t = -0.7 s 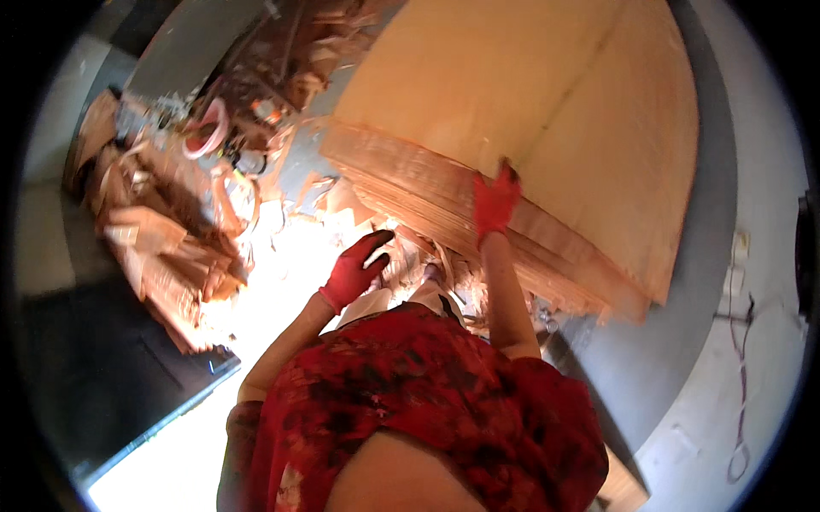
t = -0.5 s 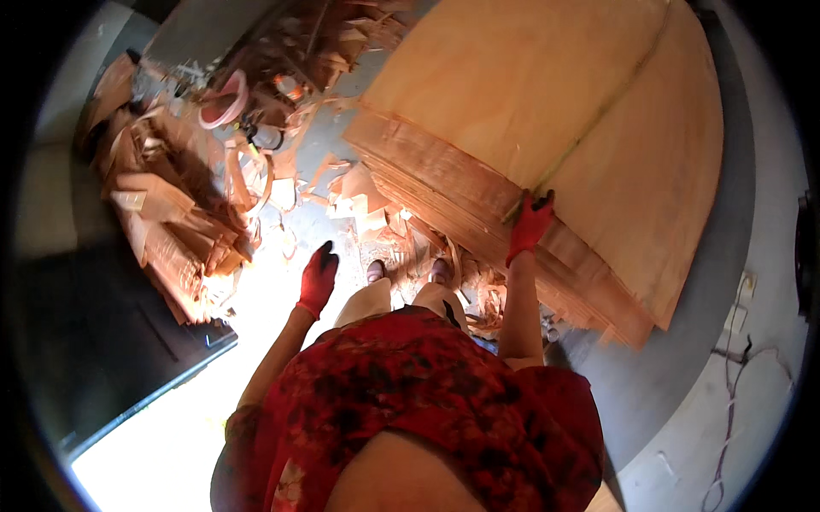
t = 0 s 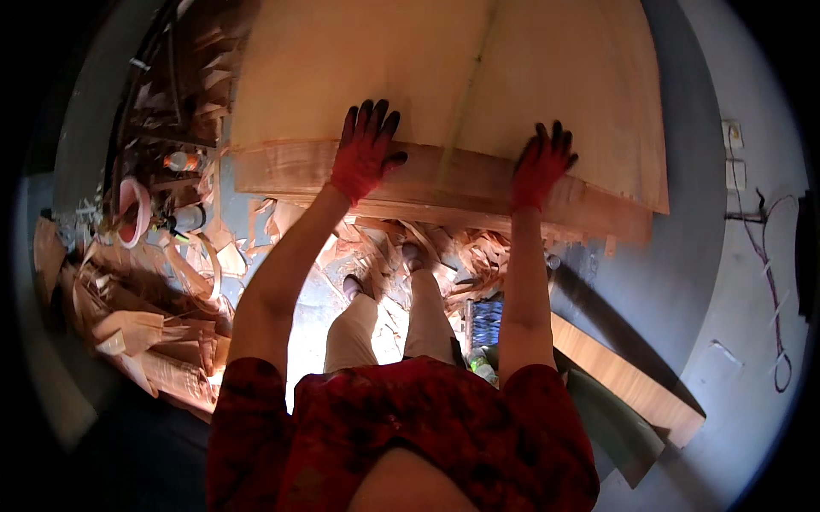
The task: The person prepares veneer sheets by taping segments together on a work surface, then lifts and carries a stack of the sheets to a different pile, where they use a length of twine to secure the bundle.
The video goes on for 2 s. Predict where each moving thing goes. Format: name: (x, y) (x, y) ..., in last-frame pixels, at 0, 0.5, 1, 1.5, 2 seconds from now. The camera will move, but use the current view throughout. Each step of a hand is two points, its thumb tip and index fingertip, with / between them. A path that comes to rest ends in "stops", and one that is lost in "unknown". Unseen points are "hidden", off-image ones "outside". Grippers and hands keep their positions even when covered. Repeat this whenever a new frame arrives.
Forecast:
large pale taped veneer sheet: (459, 67) (479, 72) (468, 82) (471, 63) outside
left hand: (400, 153)/(393, 113) (410, 145)/(417, 107) (413, 147)/(419, 110) (413, 146)/(417, 105) (266, 355)/(263, 353)
right hand: (536, 140)/(541, 126) (509, 126)/(513, 117) (502, 130)/(506, 120) (495, 128)/(515, 108) (461, 133)/(462, 102)

